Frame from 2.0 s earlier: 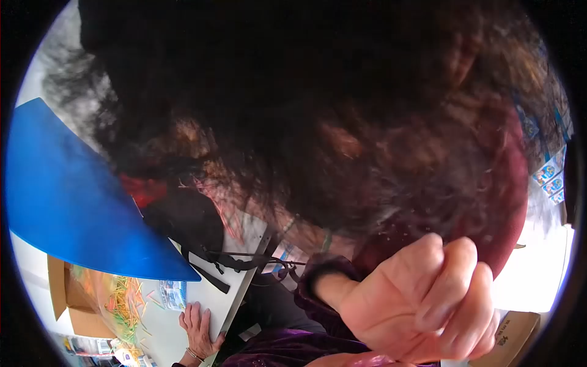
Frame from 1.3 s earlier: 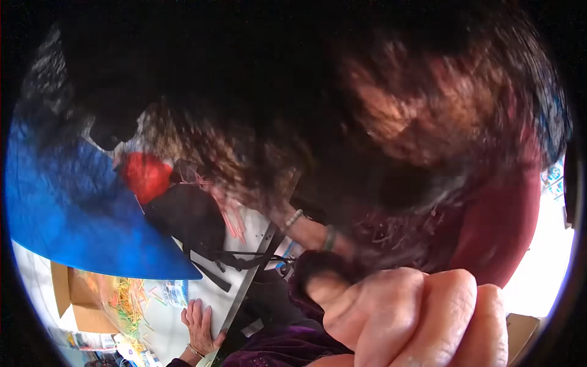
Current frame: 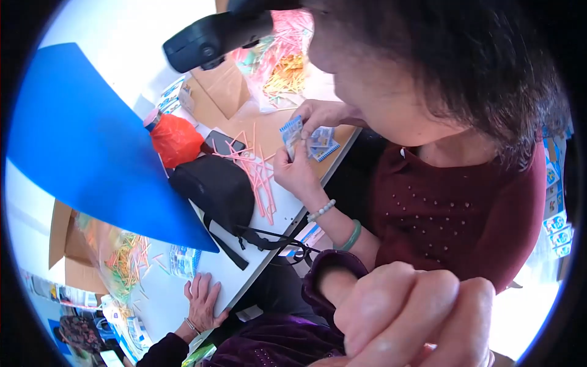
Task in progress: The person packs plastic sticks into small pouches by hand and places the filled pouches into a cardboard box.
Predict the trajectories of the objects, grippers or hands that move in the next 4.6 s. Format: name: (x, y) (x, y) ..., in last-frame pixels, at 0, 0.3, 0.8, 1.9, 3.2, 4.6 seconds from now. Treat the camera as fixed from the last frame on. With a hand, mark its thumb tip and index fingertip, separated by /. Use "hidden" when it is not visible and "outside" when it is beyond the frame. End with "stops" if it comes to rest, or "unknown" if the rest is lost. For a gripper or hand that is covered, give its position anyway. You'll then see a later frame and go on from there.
blue and white printed pouch: (184, 261) (184, 261) (184, 261) (184, 261) (184, 261) (173, 267)
left hand: (227, 311)/(217, 286) (225, 310)/(216, 285) (225, 309)/(215, 286) (225, 310)/(215, 287) (225, 309)/(215, 284) (160, 277)/(155, 271)
right hand: (389, 214)/(384, 195) (286, 155)/(290, 148) (231, 260)/(226, 271) outside/(490, 324) (358, 314)/(372, 248) (185, 269)/(183, 261)

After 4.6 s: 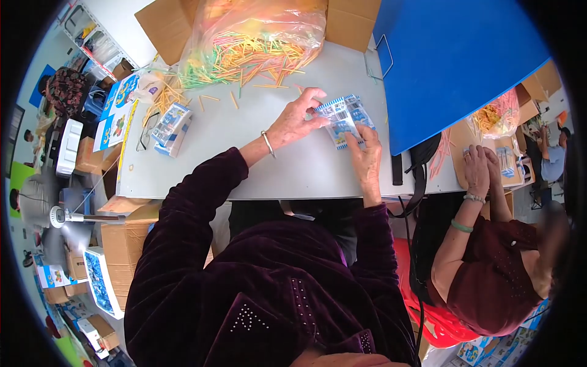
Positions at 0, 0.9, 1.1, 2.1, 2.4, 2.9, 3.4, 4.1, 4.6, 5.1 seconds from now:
blue and white printed pouch: (340, 122) (337, 139) (328, 133) (324, 132) (324, 132) (325, 133) (316, 136) (322, 137) stops
left hand: (326, 117)/(323, 106) (332, 126)/(328, 121) (321, 115)/(319, 112) (276, 34)/(285, 26) (239, 29)/(234, 31) (210, 42)/(216, 34) (239, 29)/(239, 23) (265, 37)/(264, 31) (201, 42)/(201, 38) (224, 43)/(228, 40)
right hand: (348, 136)/(354, 129) (343, 138)/(344, 141) (336, 135)/(337, 140) (336, 132)/(338, 134) (336, 133)/(338, 137) (335, 136)/(336, 140) (322, 141)/(324, 137) (324, 145)/(326, 141) (333, 143)/(332, 138) (332, 135)/(333, 135)

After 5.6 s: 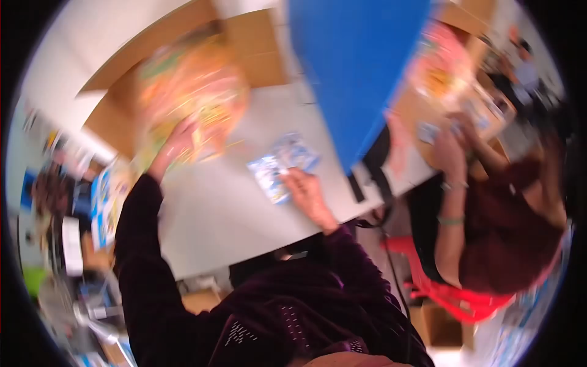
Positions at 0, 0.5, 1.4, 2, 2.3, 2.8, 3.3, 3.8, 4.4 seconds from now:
blue and white printed pouch: (271, 178) (491, 195) (255, 175) (252, 182) (255, 180) (255, 175) (271, 166) (282, 167) (289, 162)
small bunch of thin plastic sticks: hidden (220, 145) (216, 142) (225, 148) (225, 148) (243, 162) hidden hidden hidden
left hand: (198, 123)/(202, 117) (207, 132)/(213, 130) (208, 124)/(218, 127) (224, 138)/(234, 139) (228, 142)/(238, 145) (233, 154)/(242, 146) (235, 178)/(235, 163) (233, 166)/(237, 158) (239, 161)/(247, 153)
right hand: (281, 178)/(286, 181) (488, 202)/(483, 197) (262, 172)/(263, 182) (256, 179)/(252, 183) (260, 177)/(255, 180) (262, 173)/(258, 174) (275, 167)/(270, 167) (287, 170)/(282, 167) (295, 166)/(289, 163)

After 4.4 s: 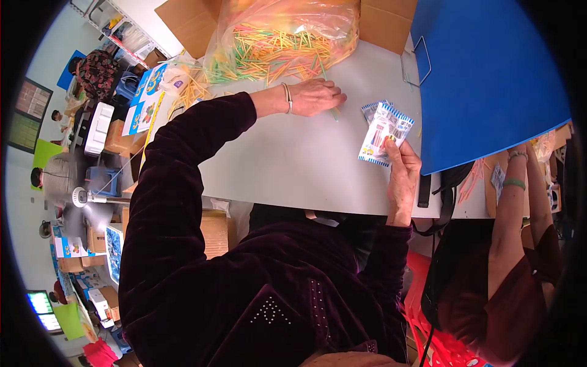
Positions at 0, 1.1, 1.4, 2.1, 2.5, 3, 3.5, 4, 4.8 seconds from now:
blue and white printed pouch: (385, 134) (349, 135) (350, 137) (350, 140) (353, 136) (354, 134) (359, 131) (360, 134) (362, 129)
few yellow and green plastic sticks: (334, 99) (339, 67) (344, 76) (357, 94) (355, 100) hidden hidden hidden hidden
left hand: (324, 104)/(336, 100) (337, 74)/(341, 50) (343, 83)/(350, 57) (353, 106)/(366, 88) (351, 94)/(357, 95) (353, 118)/(367, 110) (361, 122)/(375, 105) (289, 95)/(296, 83) (302, 86)/(308, 83)
right hand: (390, 141)/(384, 134) (357, 137)/(350, 137) (358, 140)/(350, 141) (358, 140)/(350, 143) (361, 141)/(351, 136) (363, 140)/(353, 134) (364, 138)/(357, 130) (356, 140)/(352, 135) (355, 137)/(351, 135)

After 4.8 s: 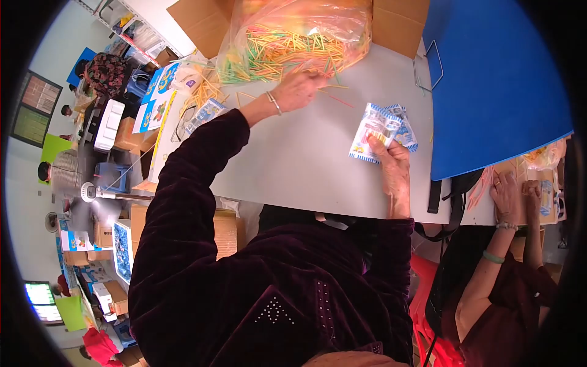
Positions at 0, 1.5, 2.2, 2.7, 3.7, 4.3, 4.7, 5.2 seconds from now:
blue and white printed pouch: (374, 133) (367, 143) (360, 97) stops
blue and white printed pouch: (402, 127) (402, 127) (394, 127) (392, 114) (339, 134) (334, 130) stops
left hand: (316, 88)/(322, 85) (369, 131)/(377, 126) (370, 85)/(373, 67) (390, 111)/(392, 106) (339, 120)/(337, 117) (268, 41)/(272, 34) (275, 37)/(279, 32) (276, 39)/(276, 35)
right hand: (368, 141)/(364, 139) (369, 146)/(362, 146) (401, 133)/(414, 133) (396, 129)/(408, 120) (349, 135)/(352, 138) stops

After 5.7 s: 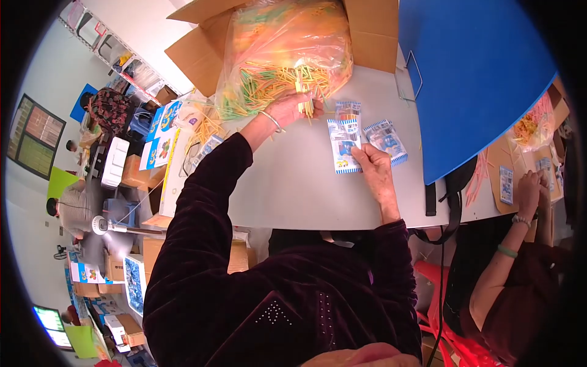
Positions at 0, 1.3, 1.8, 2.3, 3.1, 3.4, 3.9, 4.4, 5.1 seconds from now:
bunch of yellow plastic sticks: (305, 95) (310, 96) (328, 111) (333, 113) (340, 138) (343, 140) (338, 138) (336, 131) hidden
left hand: (312, 93)/(322, 96) (313, 84)/(323, 94) (333, 100)/(341, 109) (343, 113)/(354, 122) (335, 127)/(339, 120) (339, 121)/(347, 120) (334, 107)/(347, 107) (332, 94)/(347, 92) (339, 122)/(346, 113)
right hand: (355, 151)/(355, 160) (352, 154)/(352, 165) (349, 157)/(346, 163) (351, 156)/(345, 159) (354, 151)/(352, 145) stops

